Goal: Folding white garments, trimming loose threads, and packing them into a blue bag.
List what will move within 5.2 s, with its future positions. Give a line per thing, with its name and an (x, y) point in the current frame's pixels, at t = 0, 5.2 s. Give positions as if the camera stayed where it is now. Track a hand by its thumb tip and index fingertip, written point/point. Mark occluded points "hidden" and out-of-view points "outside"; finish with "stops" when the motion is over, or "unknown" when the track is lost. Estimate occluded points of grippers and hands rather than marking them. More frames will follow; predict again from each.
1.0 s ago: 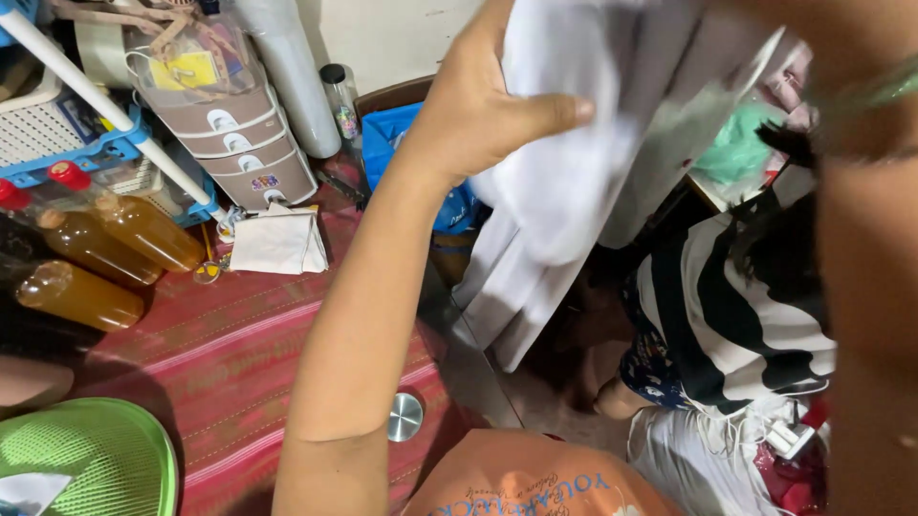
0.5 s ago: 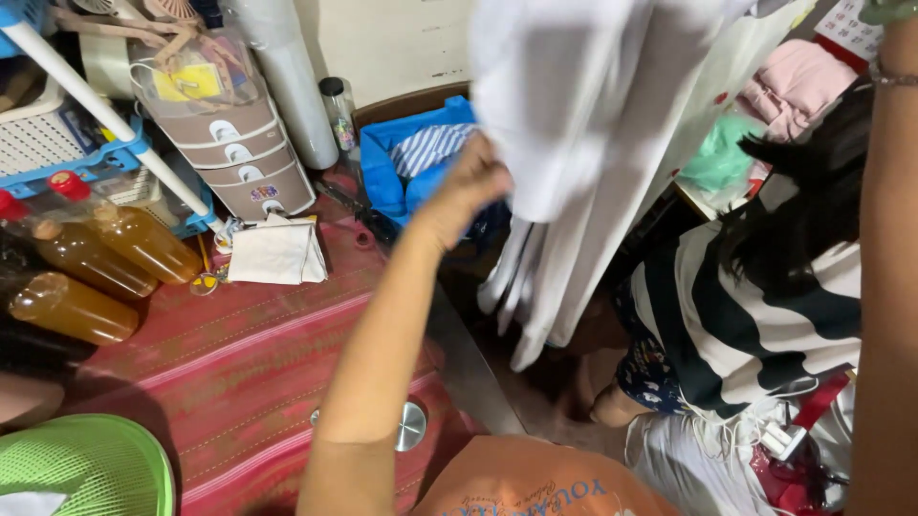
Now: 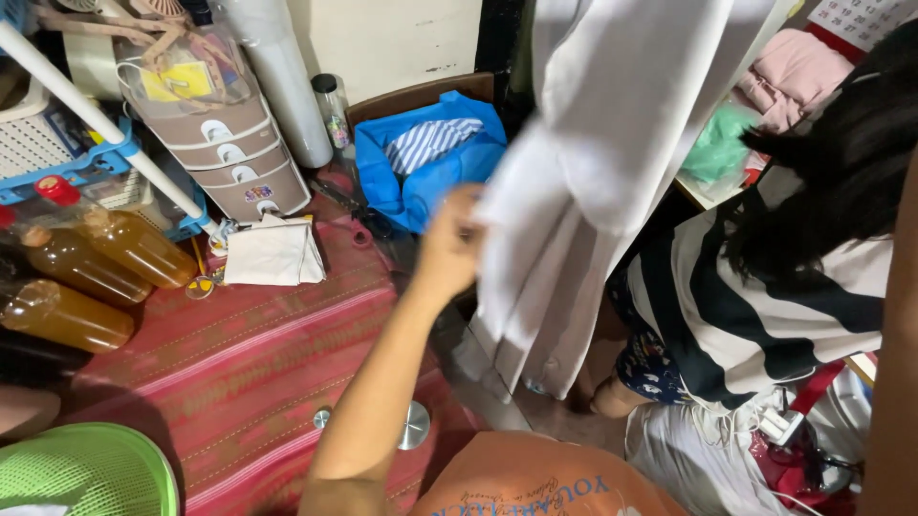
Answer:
white garment with blue-green trim: (595, 172) (409, 223)
left hand: (477, 223)/(473, 193) (225, 430)/(214, 437)

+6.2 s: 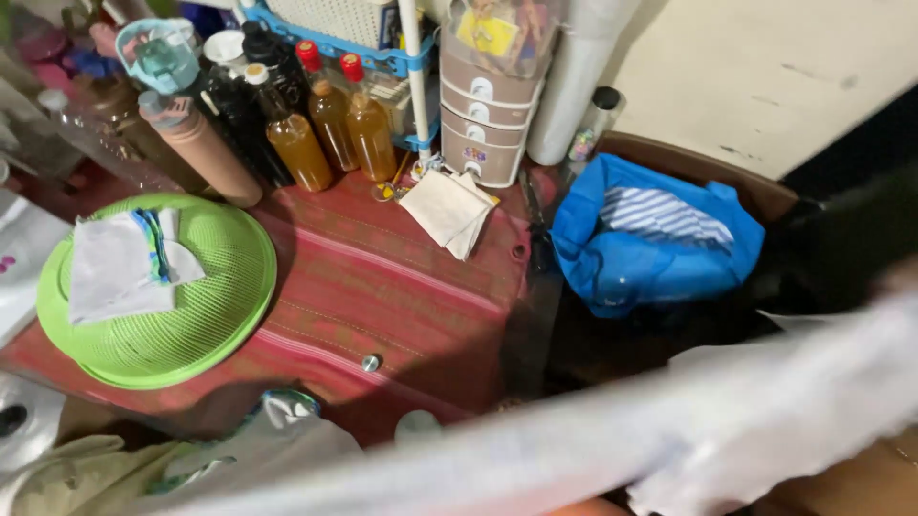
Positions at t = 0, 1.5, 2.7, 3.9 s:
white garment with blue-green trim: (574, 444) (391, 364) (360, 375) (359, 381)
folded cream cloth: (449, 211) (449, 211) (453, 211) (349, 218)
bunch of cords and key rings: (416, 172) (416, 172) (416, 172) (426, 204)
left hand: (70, 467)/(56, 452) (78, 392)/(82, 396) (418, 344)/(382, 324) (419, 342)/(382, 325)
right hand: (816, 290)/(803, 256) (583, 185)/(579, 181) (468, 210)/(482, 172) (427, 210)/(432, 176)

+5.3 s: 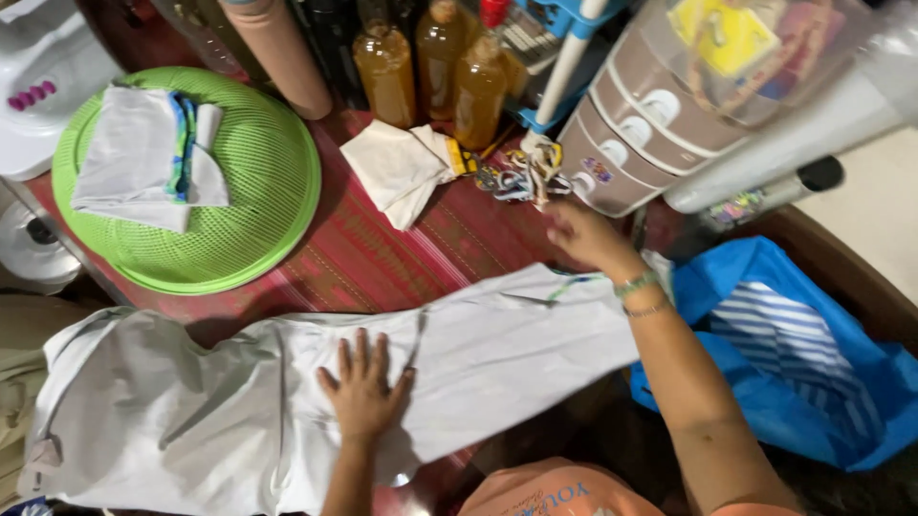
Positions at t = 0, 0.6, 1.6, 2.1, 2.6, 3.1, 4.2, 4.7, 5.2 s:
white garment with blue-green trim: (337, 401) (333, 398) (346, 424) (343, 414) (350, 407) (354, 402) (380, 416) (372, 421) (365, 414)
red-handled scissors: (637, 232) (637, 232) (619, 239) (643, 251) stops
left hand: (413, 373)/(379, 334) (420, 377)/(404, 345) (498, 387)/(483, 350) (488, 299)/(468, 280) (484, 281)/(478, 274) (495, 280)/(489, 272) (641, 338)/(641, 332) (636, 353)/(648, 343) (639, 321)/(645, 322)
right hand: (551, 237)/(546, 211) (629, 326)/(639, 303) (622, 267)/(616, 244) (631, 324)/(633, 294) (628, 292)/(639, 287) (623, 295)/(629, 289) (665, 364)/(667, 365) (657, 353)/(673, 368) (637, 358)/(658, 350)

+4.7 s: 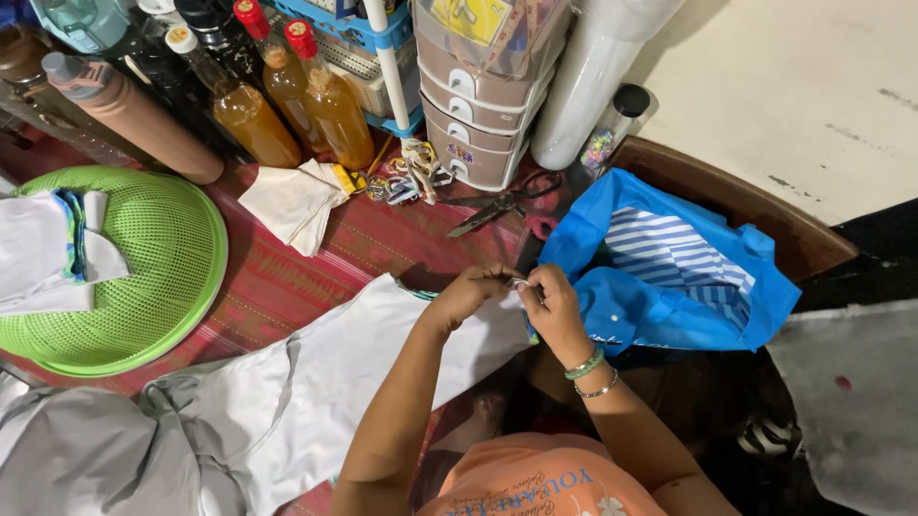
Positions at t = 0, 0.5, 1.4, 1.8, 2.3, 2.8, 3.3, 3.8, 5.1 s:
left hand: (508, 289)/(519, 277) (503, 259)/(508, 260) (481, 294)/(479, 287) (458, 346)/(441, 308) (481, 338)/(473, 302) (490, 330)/(488, 298) (494, 332)/(485, 300) (499, 334)/(486, 296) (469, 326)/(468, 291)
right hand: (519, 281)/(533, 289) (513, 293)/(528, 280) (521, 234)/(521, 233) (503, 238)/(509, 238) (501, 242)/(511, 231) (515, 320)/(509, 306) (516, 343)/(508, 328) (533, 335)/(533, 332) (482, 273)/(487, 246)

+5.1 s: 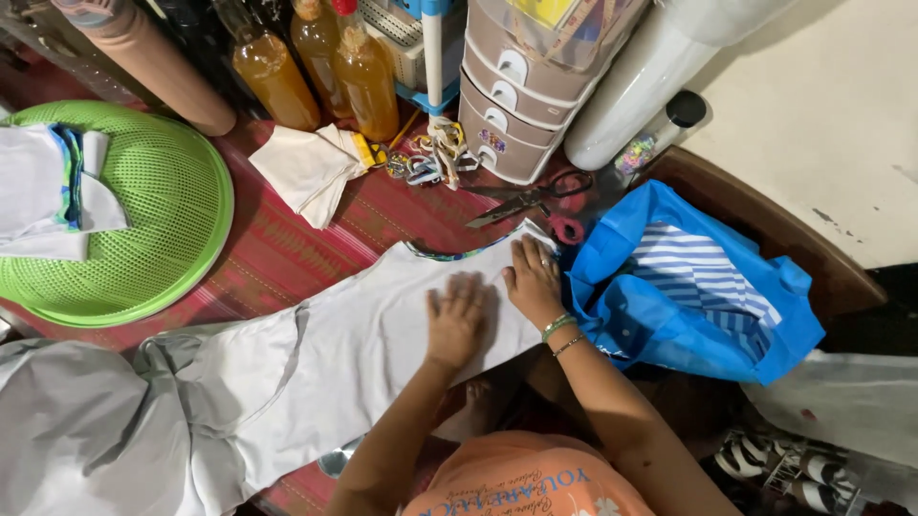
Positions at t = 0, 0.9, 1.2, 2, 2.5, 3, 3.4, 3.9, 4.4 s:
left hand: (483, 321)/(488, 286) (416, 268)/(414, 263) (421, 279)/(421, 269) (426, 268)/(428, 258) (418, 247)/(415, 241) (416, 240)/(411, 241) (420, 241)/(412, 241) (376, 254)/(366, 248) (340, 306)/(333, 294)
right hand: (504, 268)/(512, 241) (519, 253)/(535, 222) (520, 251)/(536, 220) (521, 248)/(537, 219) (521, 249)/(538, 220) (453, 301)/(440, 273) (479, 278)/(494, 240) (482, 274)/(490, 238) (381, 302)/(375, 267)

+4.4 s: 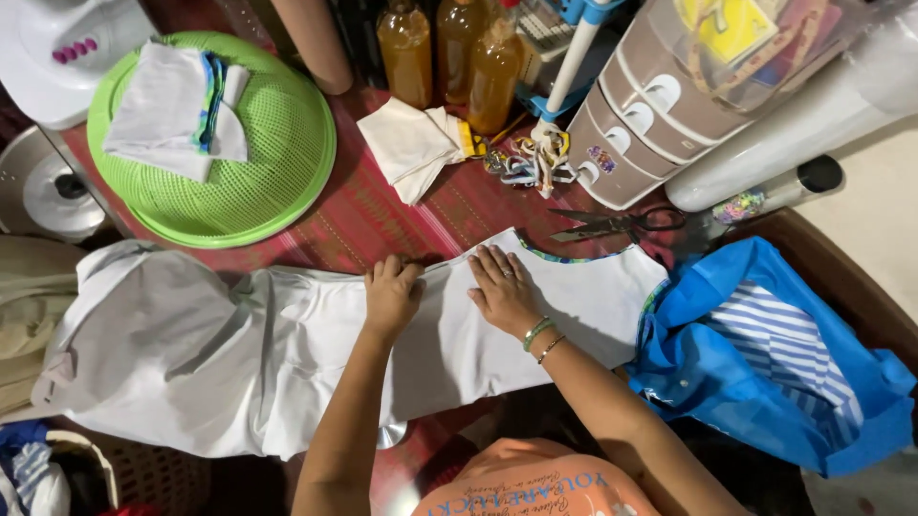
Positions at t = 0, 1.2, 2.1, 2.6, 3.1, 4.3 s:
white garment with blue-green trim: (337, 351) (336, 346) (335, 357) (344, 368) stops
left hand: (422, 286)/(419, 274) (400, 277)/(394, 266) (385, 305)/(375, 300) (389, 322)/(378, 313) (379, 348)/(381, 339) (382, 351)/(373, 345)
right hand: (467, 292)/(468, 258) (472, 265)/(467, 238) (507, 253)/(509, 246) (521, 284)/(519, 277) (522, 281)/(515, 282) (524, 288)/(525, 278)

